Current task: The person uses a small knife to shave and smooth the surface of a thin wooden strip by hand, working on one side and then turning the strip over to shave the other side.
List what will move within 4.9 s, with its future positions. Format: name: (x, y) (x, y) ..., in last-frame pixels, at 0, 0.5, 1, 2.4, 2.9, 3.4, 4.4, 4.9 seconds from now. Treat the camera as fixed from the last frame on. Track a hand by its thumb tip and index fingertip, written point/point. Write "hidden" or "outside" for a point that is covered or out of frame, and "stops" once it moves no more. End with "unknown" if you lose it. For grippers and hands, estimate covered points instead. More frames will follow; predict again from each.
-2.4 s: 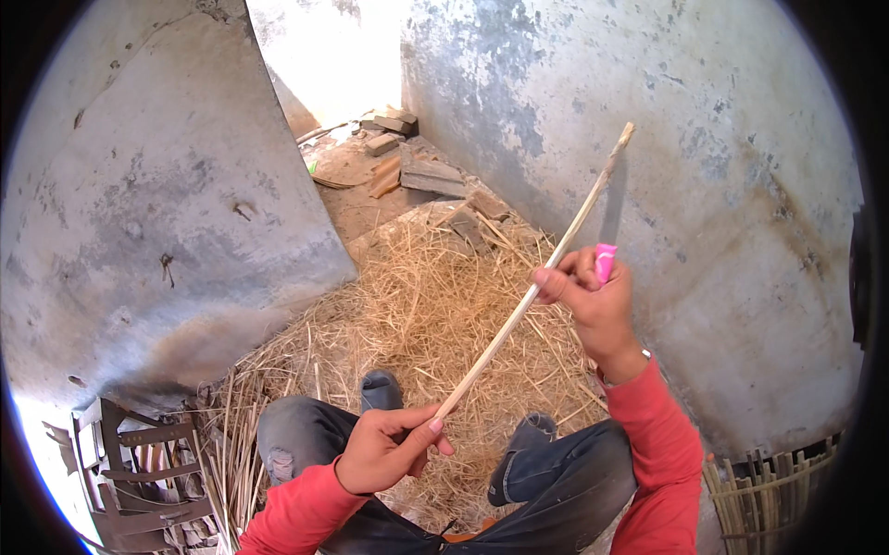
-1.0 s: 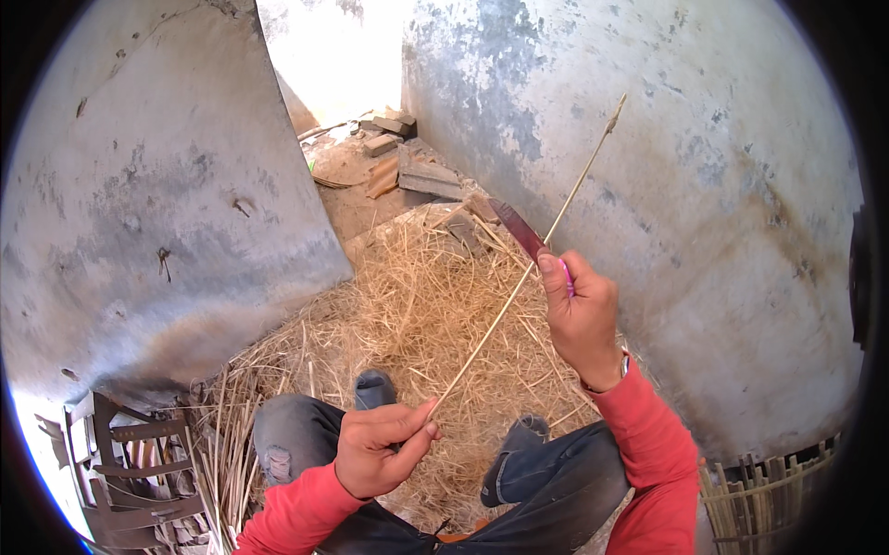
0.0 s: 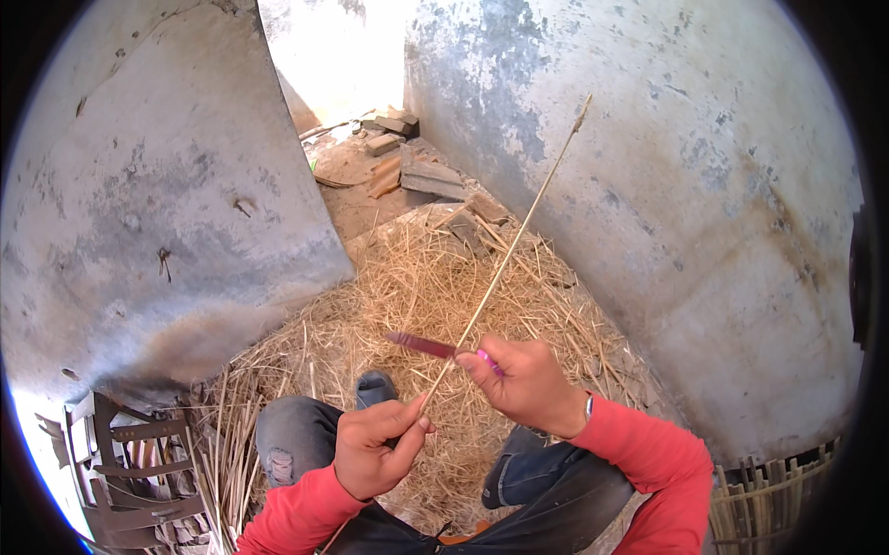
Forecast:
thin wooden strip: (486, 300) (494, 318) (551, 304) (542, 289) (515, 278) (509, 279) (517, 286) (522, 275)
small knife with pink handle: (451, 352) (558, 258) (652, 233) (603, 217) (446, 349) (488, 297) (497, 297) (627, 145)
left hand: (421, 425)/(431, 397) (434, 428)/(442, 399) (443, 453)/(457, 425) (430, 439)/(441, 412) (426, 430)/(436, 400) (426, 435)/(439, 408) (420, 433)/(429, 404) (411, 432)/(422, 401)
right hand: (464, 357)/(490, 365) (506, 300)/(526, 301) (615, 243)/(635, 270) (606, 228)/(612, 261) (463, 355)/(493, 362) (495, 311)/(519, 328) (505, 308)/(534, 328) (629, 151)/(634, 187)

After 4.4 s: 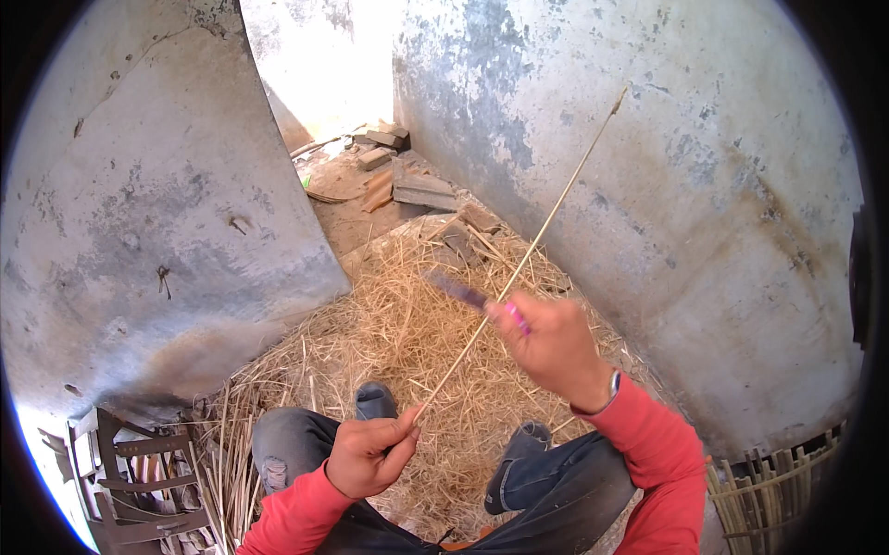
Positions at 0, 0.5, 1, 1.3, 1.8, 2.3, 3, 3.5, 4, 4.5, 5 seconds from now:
thin wooden strip: (504, 291) (509, 280) (502, 278) (532, 292) (522, 289) (504, 290) (502, 286) (499, 272) (498, 274) (513, 283) (517, 289)
small knife with pink handle: (483, 302) (608, 145) (594, 179) (618, 143) (620, 145) (520, 258) (525, 252) (496, 272) (525, 232) (577, 192) (603, 172)
right hand: (491, 312)/(522, 331) (610, 152)/(618, 187) (597, 185)/(604, 218) (620, 150)/(628, 185) (620, 154)/(628, 187) (543, 250)/(558, 275) (524, 278)/(536, 305) (514, 286)/(521, 300) (542, 249)/(558, 257) (590, 198)/(601, 217) (607, 185)/(621, 206)

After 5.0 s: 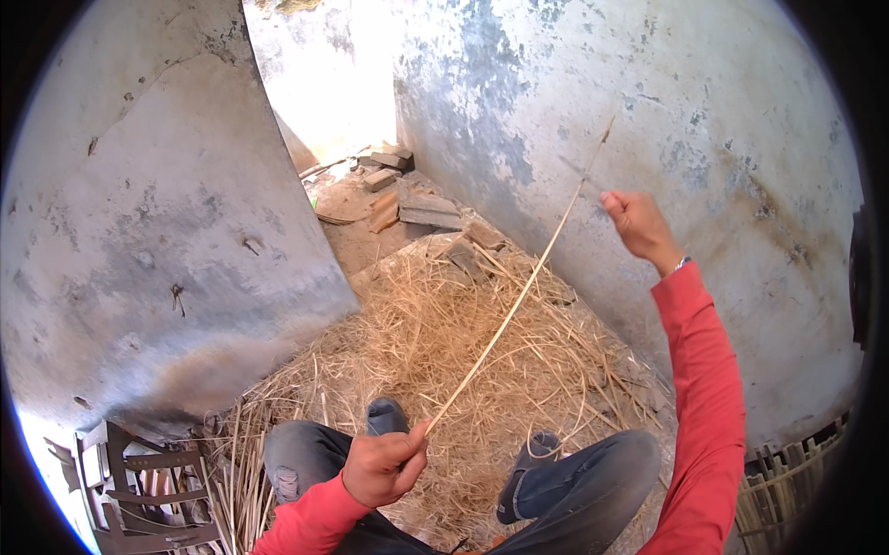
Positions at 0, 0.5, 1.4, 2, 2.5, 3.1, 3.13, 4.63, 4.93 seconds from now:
thin wooden strip: (518, 301) (535, 301) (527, 287) (520, 291) (517, 289) (522, 282) (513, 281) (480, 290) (463, 298)
small knife with pink handle: (596, 187) (633, 162) (621, 164) (605, 168) (465, 370) (592, 154) (571, 167) (478, 292) (453, 336)
left hand: (419, 451)/(429, 425) (424, 454)/(434, 428) (420, 452)/(428, 425) (423, 451)/(430, 423) (422, 445)/(429, 419) (422, 450)/(431, 423) (419, 450)/(427, 422) (416, 436)/(419, 412) (415, 434)/(420, 409)
right hand: (599, 199)/(614, 218) (608, 176)/(614, 204) (620, 167)/(611, 187) (615, 170)/(621, 205) (486, 361)/(496, 373) (603, 153)/(614, 191) (588, 165)/(601, 202) (503, 285)/(518, 314) (479, 323)/(493, 346)

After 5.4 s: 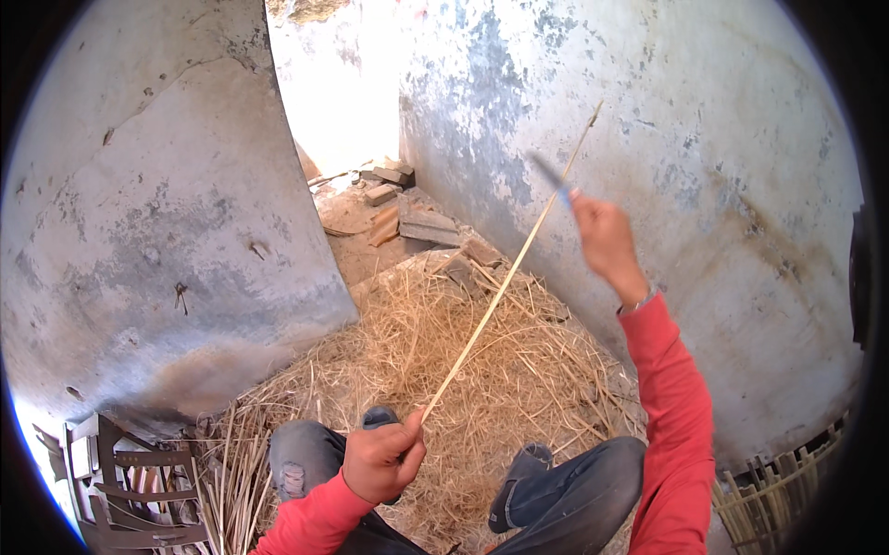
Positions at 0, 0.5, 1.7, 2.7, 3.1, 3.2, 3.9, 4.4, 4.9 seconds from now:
thin wooden strip: (501, 289) (479, 281) (215, 151) (461, 337) (483, 324) (466, 339) (518, 429) (540, 432) (556, 445)
small knife with pink handle: (563, 189) (521, 248) (501, 320) (609, 285) (630, 278) (637, 277) (605, 423) (555, 501) (514, 497)
left hand: (418, 440)/(425, 414) (405, 433)/(411, 408) (258, 170)/(251, 150) (487, 385)/(493, 377) (292, 332)/(293, 312) (316, 358)/(318, 338) (436, 495)/(443, 510) (479, 481)/(484, 494) (482, 485)/(481, 499)
right hand: (565, 204)/(566, 228) (522, 256)/(528, 286) (485, 353)/(481, 346) (578, 284)/(577, 288) (602, 274)/(598, 276) (610, 272)/(605, 273) (628, 423)/(595, 437) (550, 502)/(546, 510) (511, 504)/(531, 510)

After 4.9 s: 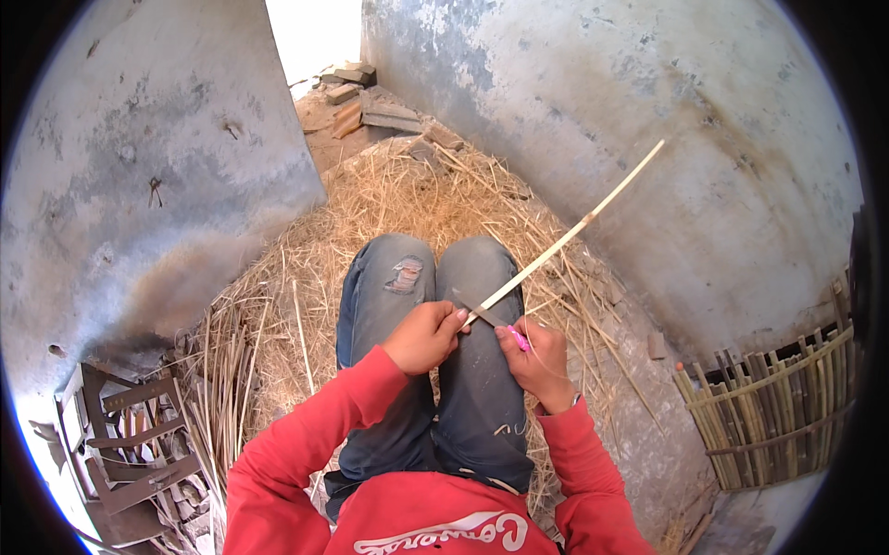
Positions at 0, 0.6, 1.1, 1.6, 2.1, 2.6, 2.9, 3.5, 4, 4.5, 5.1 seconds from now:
thin wooden strip: (535, 265) (520, 270) (522, 264) (513, 276) (506, 282) (491, 288) (490, 287) (494, 281) (499, 255) (492, 254) (501, 255)
small knife with pink handle: (499, 325) (544, 274) (504, 304) (539, 263) (546, 259) (506, 281) (503, 290) (516, 270) (531, 222) (511, 217) (615, 163)
left hand: (466, 311)/(466, 331) (449, 347)/(450, 364) (446, 350)/(448, 368) (443, 362)/(442, 375) (436, 361)/(438, 377) (426, 361)/(432, 381) (422, 361)/(428, 383) (427, 364)/(432, 384) (424, 351)/(428, 374) (414, 356)/(420, 379) (415, 363)/(420, 387)
right hand: (497, 330)/(518, 342) (531, 288)/(546, 312) (519, 291)/(535, 306) (529, 275)/(544, 294) (525, 272)/(541, 291) (513, 277)/(534, 295) (511, 282)/(531, 297) (516, 280)/(537, 298) (523, 234)/(548, 251) (507, 229)/(516, 221) (586, 168)/(597, 177)

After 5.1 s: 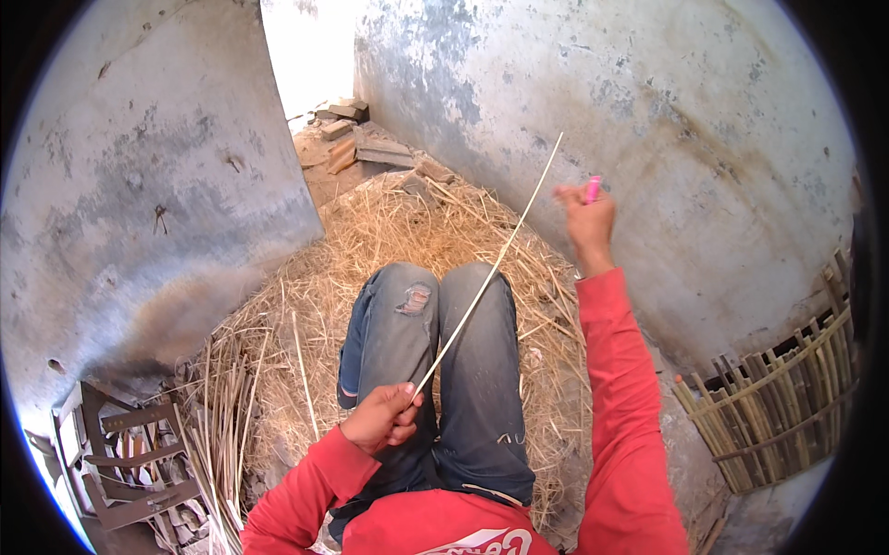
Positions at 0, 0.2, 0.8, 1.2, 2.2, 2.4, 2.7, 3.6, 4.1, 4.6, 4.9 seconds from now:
thin wooden strip: (489, 277) (490, 277) (493, 277) (493, 278) (485, 286) (495, 279) (482, 278) (496, 274) (493, 274) (478, 293) (473, 296)
small knife with pink handle: (593, 185) (573, 208) (520, 234) (540, 221) (494, 287) (517, 259) (500, 266) (497, 270) (474, 299) (500, 263) (515, 254)
left hand: (412, 382)/(417, 405) (414, 384)/(421, 406) (414, 385)/(421, 405) (415, 387)/(423, 407) (420, 378)/(435, 387) (422, 376)/(436, 383) (419, 371)/(437, 380) (435, 358)/(446, 362) (435, 359)/(446, 362) (430, 389)/(433, 371) (344, 442)/(349, 432)
right hand: (566, 191)/(576, 199) (555, 220)/(561, 205) (516, 246)/(515, 239) (535, 225)/(537, 228) (504, 282)/(515, 306) (515, 269)/(523, 295) (504, 272)/(514, 297) (501, 272)/(512, 298) (490, 289)/(499, 307) (504, 269)/(517, 291) (520, 256)/(534, 281)

